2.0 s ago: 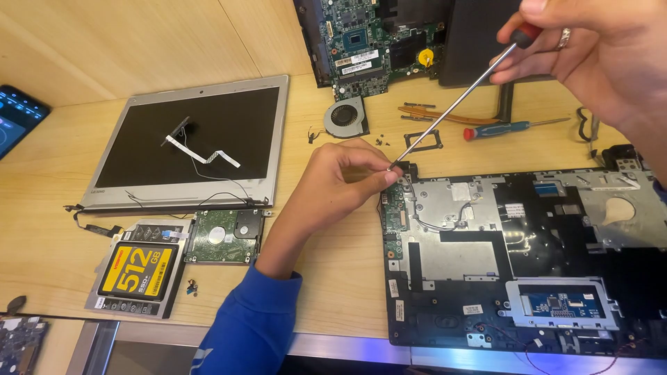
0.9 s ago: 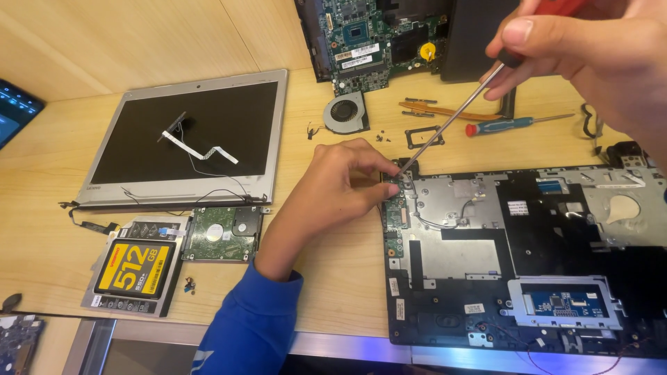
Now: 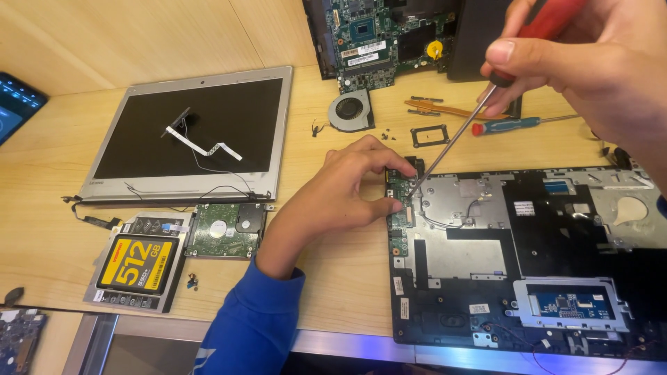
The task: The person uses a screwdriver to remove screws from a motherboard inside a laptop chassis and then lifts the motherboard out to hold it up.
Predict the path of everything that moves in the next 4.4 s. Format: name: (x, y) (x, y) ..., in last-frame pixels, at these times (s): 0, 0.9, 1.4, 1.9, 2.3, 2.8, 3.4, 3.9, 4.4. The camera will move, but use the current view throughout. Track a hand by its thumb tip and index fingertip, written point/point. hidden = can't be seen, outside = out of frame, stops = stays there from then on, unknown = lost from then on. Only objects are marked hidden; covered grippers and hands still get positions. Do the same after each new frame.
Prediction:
red-handled screwdriver: (501, 79) (462, 93) (448, 111) (467, 112) (460, 112) (465, 97) (494, 76) (558, 10) (547, 33)
left hand: (400, 210)/(414, 179) (430, 187)/(418, 189) (430, 194)/(425, 192) (431, 195)/(430, 193) (435, 193)/(425, 182) (439, 199)/(434, 192) (382, 133)/(394, 123) (377, 149)/(377, 143) (387, 139)/(389, 146)
right hand: (493, 52)/(504, 44) (424, 117)/(439, 83) (406, 145)/(438, 127) (412, 136)/(460, 126) (417, 128)/(432, 124) (433, 123)/(441, 99) (439, 106)/(472, 90) (511, 6)/(532, 24) (498, 29)/(528, 34)

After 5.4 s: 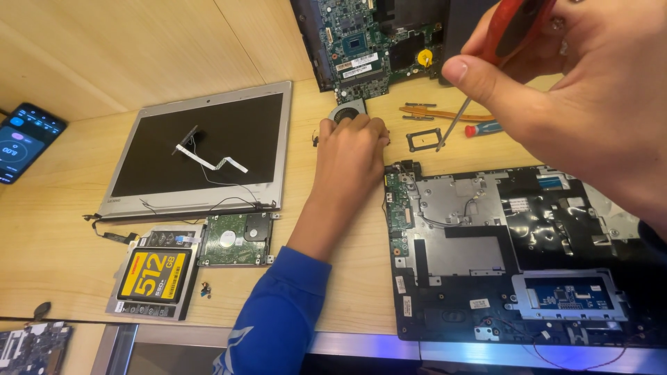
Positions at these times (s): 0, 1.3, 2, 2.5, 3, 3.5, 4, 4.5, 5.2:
red-handled screwdriver: (491, 54) (486, 65) (491, 67) (543, 143) (520, 139) (514, 145) (513, 145) stops
left hand: (377, 138)/(381, 144) (403, 229)/(401, 233) (400, 250)/(406, 251) (396, 232)/(394, 208) (391, 245)/(396, 206) (392, 243)/(395, 207) (391, 246)/(394, 207) (390, 243)/(393, 207) (394, 249)/(394, 210)
right hand: (447, 60)/(472, 56) (445, 68)/(464, 72) (450, 73)/(472, 70) (544, 97)/(543, 93) (525, 102)/(524, 104) (519, 107)/(518, 112) (517, 107)/(514, 115) (512, 106)/(511, 114) (513, 103)/(512, 107)

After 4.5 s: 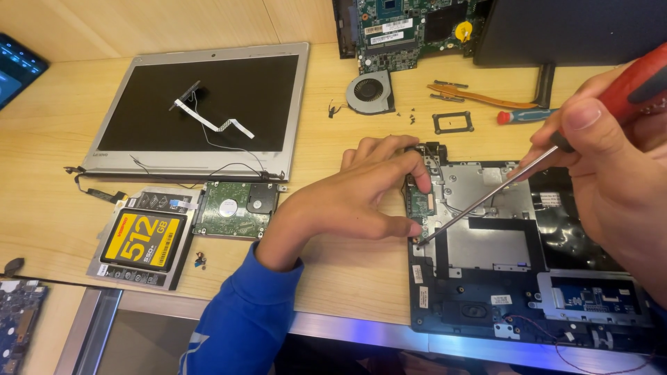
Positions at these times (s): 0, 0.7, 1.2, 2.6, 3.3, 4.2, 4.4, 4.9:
red-handled screwdriver: (562, 142) (561, 139) (560, 138) (591, 114) (611, 101) (640, 97) (642, 97) (648, 93)
left hand: (412, 235)/(419, 198) (417, 241)/(420, 201) (417, 242)/(420, 200) (411, 229)/(427, 223) (420, 220)/(425, 221) (419, 189)/(431, 201) (419, 188)/(426, 203) (423, 185)/(417, 194)
right hand: (574, 102)/(566, 111) (573, 99)/(565, 104) (574, 100)/(570, 100) (618, 70)/(599, 71) (640, 58)/(622, 62) outside/(652, 67) outside/(658, 65) outside/(666, 61)

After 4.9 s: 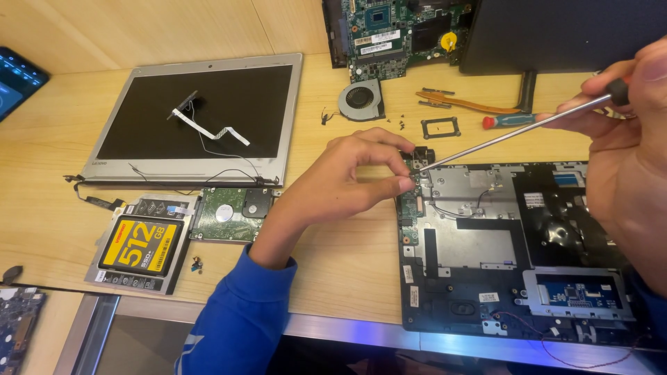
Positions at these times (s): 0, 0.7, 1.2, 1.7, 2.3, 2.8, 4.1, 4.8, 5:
red-handled screwdriver: (617, 94) (612, 96) (622, 101) (619, 109) (619, 109) (621, 107) (550, 140) (542, 145) (544, 143)
left hand: (412, 183)/(407, 191) (413, 182)/(410, 190) (414, 184)/(411, 191) (416, 186)/(415, 191) (418, 182)/(416, 187) (419, 180)/(415, 188) (410, 224)/(418, 154) stops
right hand: (654, 61)/(633, 64) (645, 58)/(627, 69) (666, 60)/(645, 63) (658, 76)/(648, 70) (659, 74)/(645, 67) (660, 77)/(641, 73) (573, 112)/(564, 96) (562, 120)/(554, 99) (566, 119)/(554, 97)

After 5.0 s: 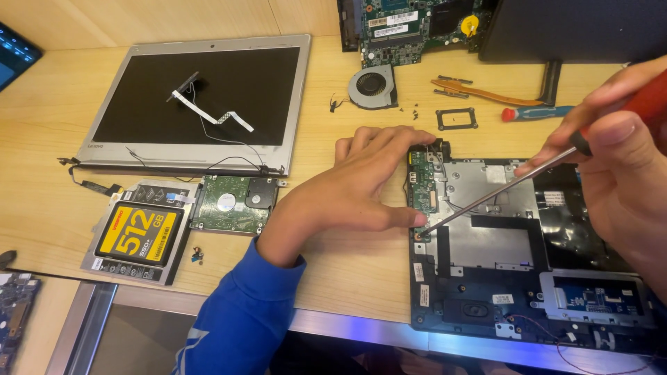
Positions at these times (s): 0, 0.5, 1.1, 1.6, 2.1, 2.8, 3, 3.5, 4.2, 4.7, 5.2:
red-handled screwdriver: (582, 143) (581, 146) (580, 144) (579, 144) (584, 151) (524, 144) (531, 139) (531, 144) (493, 149) (507, 142) (526, 150)
left hand: (421, 223)/(435, 149) (413, 245)/(438, 162) (407, 246)/(438, 165) (411, 239)/(435, 171) (411, 239)/(433, 176) (419, 233)/(436, 178) (418, 235)/(438, 184) (443, 236)/(454, 205) (439, 228)/(451, 218) (442, 223)/(452, 220) (448, 226)/(454, 226)
right hand: (613, 117)/(596, 91) (609, 121)/(595, 93) (613, 118)/(599, 93) (605, 120)/(595, 95) (605, 131)/(595, 103) (472, 143)/(504, 118) (479, 134)/(508, 116) (460, 119)/(508, 164) (451, 169)/(464, 138) (492, 158)/(468, 148) (533, 168)/(477, 142)

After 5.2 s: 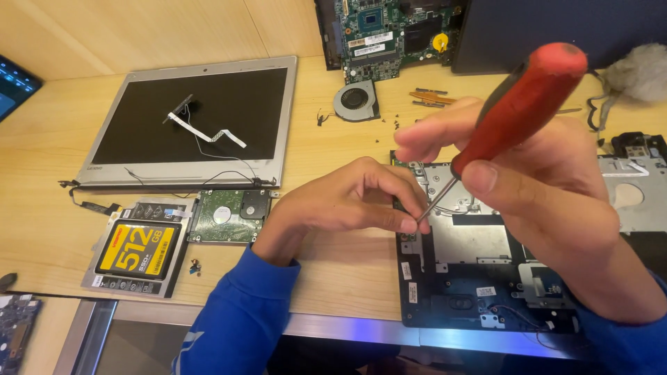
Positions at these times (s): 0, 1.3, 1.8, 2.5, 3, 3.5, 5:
red-handled screwdriver: (469, 159) (451, 172) (458, 167) (556, 93) (551, 91) (539, 101) (545, 91)
left hand: (419, 232)/(424, 232) (412, 238)/(425, 225) (416, 243)/(423, 234) (375, 131)/(381, 137) (374, 153)/(375, 143) (369, 144)/(379, 140) (377, 136)/(373, 139)
right hand: (475, 175)/(430, 154) (432, 196)/(440, 164) (454, 180)/(423, 133) (549, 85)/(561, 65) (568, 67)/(568, 68) (558, 75)/(557, 87) (558, 60)/(545, 78)

